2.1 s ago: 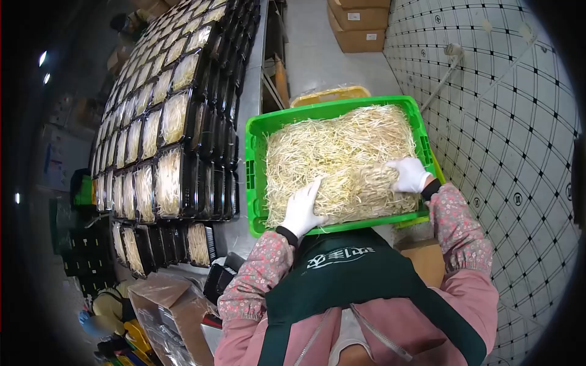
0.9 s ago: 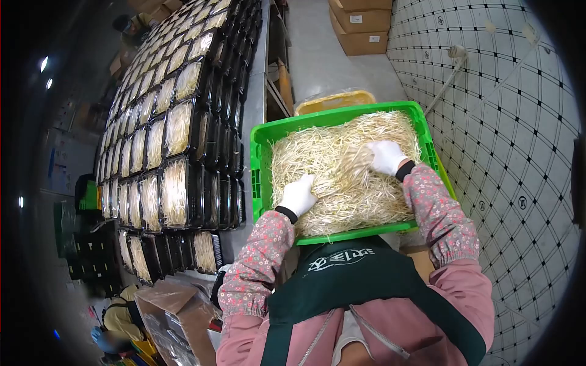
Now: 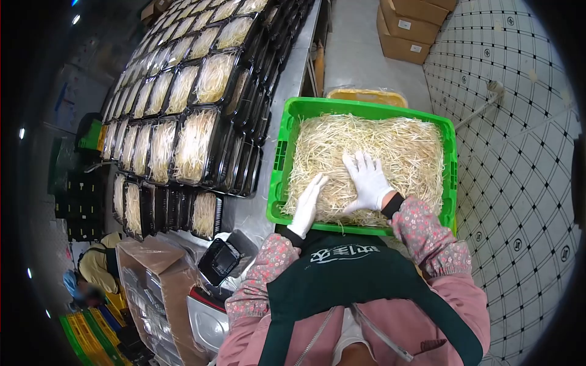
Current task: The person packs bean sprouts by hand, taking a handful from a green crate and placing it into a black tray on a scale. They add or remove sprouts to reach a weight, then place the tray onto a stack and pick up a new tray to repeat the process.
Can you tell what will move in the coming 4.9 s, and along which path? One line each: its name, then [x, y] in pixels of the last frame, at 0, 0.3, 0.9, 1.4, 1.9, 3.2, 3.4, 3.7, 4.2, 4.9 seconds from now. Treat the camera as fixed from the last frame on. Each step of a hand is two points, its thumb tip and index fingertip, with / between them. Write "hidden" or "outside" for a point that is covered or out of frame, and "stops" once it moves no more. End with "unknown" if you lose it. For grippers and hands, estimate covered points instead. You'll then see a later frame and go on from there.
black plastic tray: [219, 261] [219, 261] [220, 259] [216, 261] [185, 319] [197, 333] stops
handful of bean sprouts: [341, 190] [362, 154] [362, 171] [370, 157] [203, 286] [195, 335] [193, 338] [192, 343] stops
left hand: [316, 186]/[322, 177] [238, 213]/[235, 199] [210, 276]/[209, 281] [203, 281]/[203, 278] [196, 311]/[173, 311] [201, 334]/[189, 331] [202, 335]/[189, 332] [190, 360]/[182, 355] [199, 335]/[191, 331] [196, 354]/[186, 349]
right hand: [348, 209]/[351, 154] [364, 170]/[372, 128] [362, 185]/[366, 153] [373, 165]/[374, 133] [210, 281]/[201, 274] [198, 315]/[196, 311] [182, 310]/[183, 306] [213, 264]/[214, 260] [173, 304]/[171, 302] [188, 323]/[176, 325]

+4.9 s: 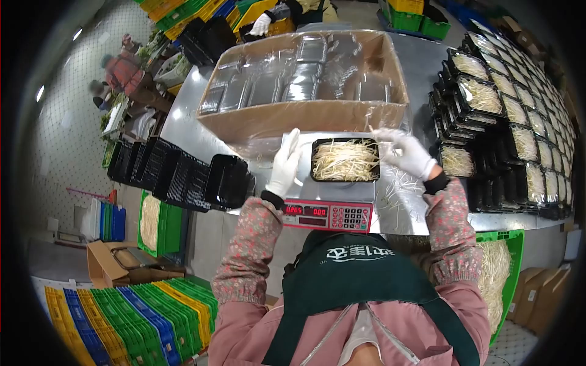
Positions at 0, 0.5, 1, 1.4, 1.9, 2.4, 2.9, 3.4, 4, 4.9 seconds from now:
black plastic tray: [345, 160] [345, 160] [345, 160] [345, 160] [345, 160] [345, 160] [343, 163] [342, 164] [375, 186] [462, 157]
clear plastic lid: hidden hidden hidden hidden [373, 91] [399, 101] [342, 161] [341, 163] [372, 185] [464, 157]
handful of bean sprouts: [345, 160] [345, 160] [345, 160] [345, 160] [345, 160] [345, 160] [343, 165] [342, 165] [376, 187] [464, 157]
left hand: [299, 152]/[295, 132] [343, 168]/[345, 152] [347, 163]/[343, 140] [359, 170]/[353, 148] [293, 173]/[285, 157] [292, 156]/[287, 136] [313, 151]/[311, 145] [316, 154]/[315, 147] [349, 181]/[346, 174] [244, 184]/[220, 178]
right hand: [385, 157]/[375, 134] [345, 169]/[348, 151] [378, 134]/[376, 121] [356, 146]/[355, 133] [374, 76]/[374, 73] [416, 88]/[414, 66] [369, 150]/[374, 144] [372, 146]/[375, 149] [406, 191]/[413, 180] [453, 184]/[449, 184]

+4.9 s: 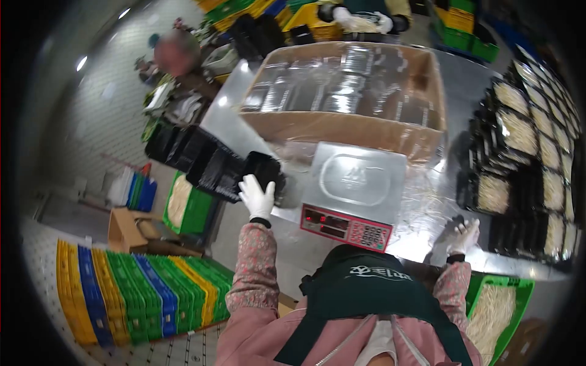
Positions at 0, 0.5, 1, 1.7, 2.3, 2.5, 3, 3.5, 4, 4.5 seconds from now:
black plastic tray: [262, 172] [244, 160] [433, 172] [450, 208] stops
left hand: [274, 185]/[252, 175] [255, 176]/[251, 180] [415, 194]/[421, 188] [474, 325]/[497, 317] [493, 321]/[501, 314] [506, 310]/[510, 303] [495, 332]/[508, 328] [506, 325]/[510, 321] [464, 333]/[492, 327] [469, 330]/[494, 324]
right hand: [476, 220]/[473, 219] [361, 194]/[362, 174] [419, 233]/[439, 224] outside outside outside [488, 354]/[498, 353] [500, 349]/[502, 345] [455, 352]/[484, 348] [458, 351]/[489, 347]

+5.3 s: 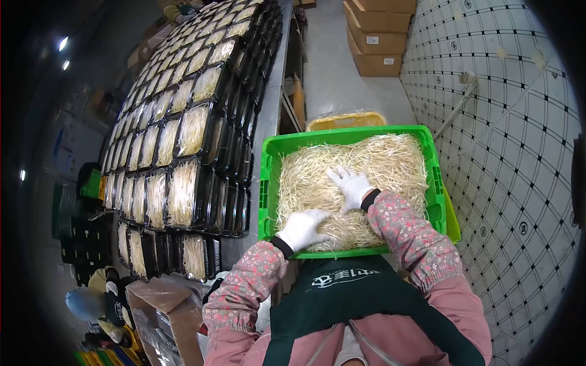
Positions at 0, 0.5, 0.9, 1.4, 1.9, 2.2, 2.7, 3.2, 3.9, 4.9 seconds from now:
black plastic tray: [214, 291] [214, 291] [214, 291] [214, 291] [214, 291] [214, 291] [224, 296] [215, 314] outside outside
handful of bean sprouts: hidden [349, 189] [355, 162] [320, 199] [328, 190] [331, 208] [335, 204] [326, 204] [208, 365] outside
left hand: [324, 236]/[330, 207] [335, 207]/[329, 177] [327, 209]/[338, 182] [315, 218]/[310, 203] [276, 241]/[272, 227] [216, 278]/[207, 269] [218, 309]/[222, 308] [202, 328]/[196, 325] outside outside
right hand: [345, 216]/[331, 170] [365, 199]/[360, 183] [362, 170]/[360, 157] [326, 215]/[327, 173] [337, 209]/[336, 161] [340, 221]/[334, 185] [342, 214]/[342, 186] [328, 215]/[318, 189] [215, 363]/[206, 363] [204, 352]/[204, 349]

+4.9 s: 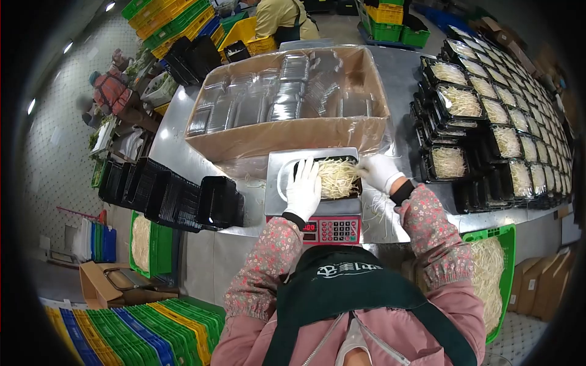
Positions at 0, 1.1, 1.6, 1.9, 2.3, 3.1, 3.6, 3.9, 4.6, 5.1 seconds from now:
clear plastic lid: hidden hidden hidden hidden hidden [354, 102] [378, 96] [351, 165] [325, 181] [325, 180]
handful of bean sprouts: [336, 178] [330, 178] [330, 178] [330, 178] [330, 178] [330, 178] [330, 178] [330, 178] [325, 183] [325, 181]
left hand: [318, 179]/[316, 164] [306, 175]/[310, 157] [288, 172]/[283, 154] [321, 180]/[320, 162] [337, 187]/[334, 164] [294, 177]/[292, 160] [265, 177]/[260, 165] [315, 165]/[310, 149] [295, 172]/[297, 168] [303, 204]/[302, 200]
right hand: [359, 172]/[362, 171] [359, 151]/[357, 144] [354, 172]/[348, 152] [341, 181]/[333, 166] [327, 180]/[336, 157] [348, 87]/[354, 75] [377, 70]/[373, 59] [373, 159]/[376, 124] [343, 159]/[343, 159] [354, 190]/[361, 185]

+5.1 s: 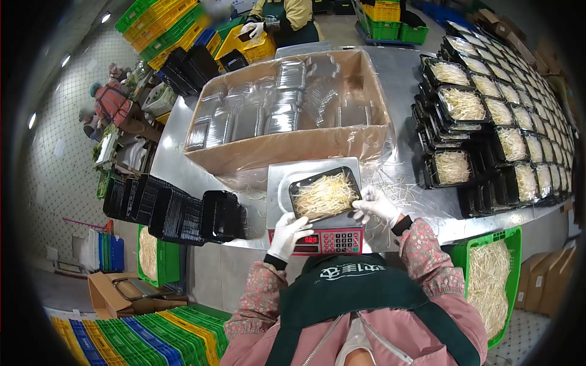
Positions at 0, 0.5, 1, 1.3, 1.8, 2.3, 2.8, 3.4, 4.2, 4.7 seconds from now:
black plastic tray: [325, 194] [378, 221] [451, 182] [461, 161] stops
black plastic tray: [221, 215] [221, 215] [221, 215] [221, 215] [221, 215] [217, 214] [329, 141] [399, 192] stops
clear plastic lid: [325, 193] [380, 220] [451, 181] [462, 160] stops
handful of bean sprouts: [325, 195] [379, 222] [451, 181] [462, 161] stops
left hand: [303, 219]/[302, 214] [348, 215]/[345, 205] [387, 201]/[388, 208] [362, 198]/[367, 198] [265, 202]/[257, 192] [227, 222]/[223, 222] [328, 179]/[329, 168] [453, 251]/[473, 233] [494, 313]/[513, 305] [502, 318]/[506, 311]
right hand: [354, 203]/[361, 198] [393, 213]/[392, 200] [466, 186]/[469, 185] [469, 170]/[466, 176] [452, 155]/[460, 143] [454, 151]/[461, 140] [474, 215]/[490, 204] [468, 352]/[479, 360] [489, 326]/[504, 322] [502, 323]/[505, 322]

